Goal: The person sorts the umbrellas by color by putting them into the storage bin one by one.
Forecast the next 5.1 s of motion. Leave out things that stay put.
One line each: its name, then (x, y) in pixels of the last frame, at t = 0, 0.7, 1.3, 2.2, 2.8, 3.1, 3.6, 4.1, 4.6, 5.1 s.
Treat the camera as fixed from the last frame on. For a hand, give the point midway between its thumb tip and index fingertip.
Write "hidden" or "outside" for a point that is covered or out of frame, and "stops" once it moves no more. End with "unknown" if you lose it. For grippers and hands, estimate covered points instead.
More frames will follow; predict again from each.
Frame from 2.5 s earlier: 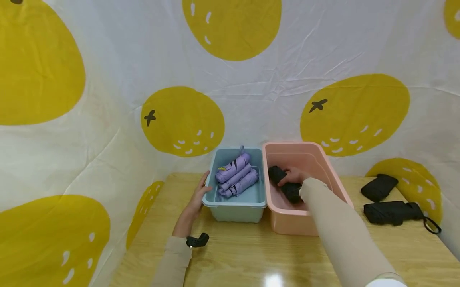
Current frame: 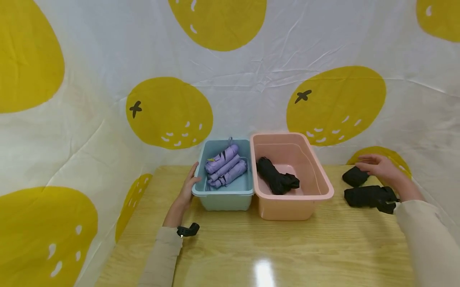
black folded umbrella with a wrist loop: (370, 196) (368, 198) (365, 198) (341, 197) (339, 195) (345, 180) (335, 154) (303, 144) (285, 145) (276, 151)
right hand: (360, 161) (372, 186) (366, 196) (340, 191) (339, 187) (345, 174) (335, 145) (302, 137) (282, 140) (271, 148)

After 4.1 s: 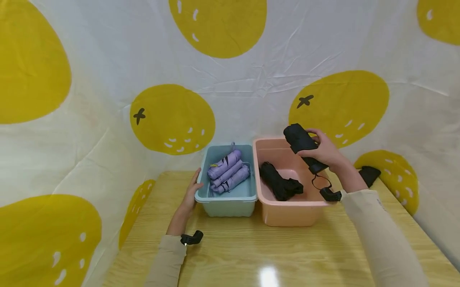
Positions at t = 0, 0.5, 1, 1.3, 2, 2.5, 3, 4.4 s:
black folded umbrella with a wrist loop: (305, 148) (287, 149) (279, 156) (277, 160) (275, 171) (276, 175) stops
right hand: (304, 141) (284, 144) (273, 152) (270, 157) (269, 161) (269, 166) (269, 165) (279, 145)

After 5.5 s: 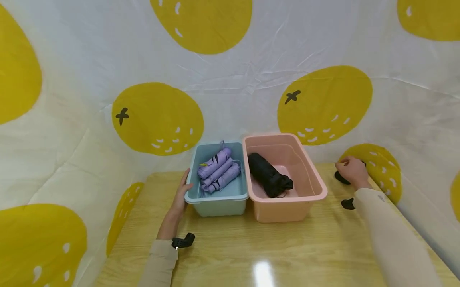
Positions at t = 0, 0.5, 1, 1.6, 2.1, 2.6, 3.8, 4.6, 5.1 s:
small flat black umbrella: (348, 174) (350, 170) (348, 176) (346, 180) (341, 188) (339, 190) (342, 172) (310, 146) (287, 147)
right hand: (339, 164) (341, 176) (341, 180) (350, 180) (341, 186) (340, 187) (343, 168) (309, 140) (285, 143)

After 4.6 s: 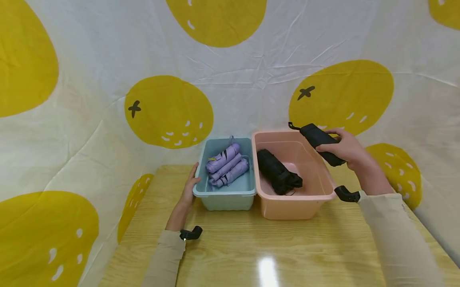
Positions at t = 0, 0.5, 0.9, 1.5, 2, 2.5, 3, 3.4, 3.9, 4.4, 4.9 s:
small flat black umbrella: (323, 144) (298, 145) (290, 148) (285, 150) (280, 153) (280, 157) (283, 160) (285, 160) (286, 161) (290, 170) (292, 172)
right hand: (322, 139) (296, 141) (286, 143) (280, 148) (277, 153) (277, 157) (281, 157) (283, 156) (284, 159) (282, 159) (280, 152)

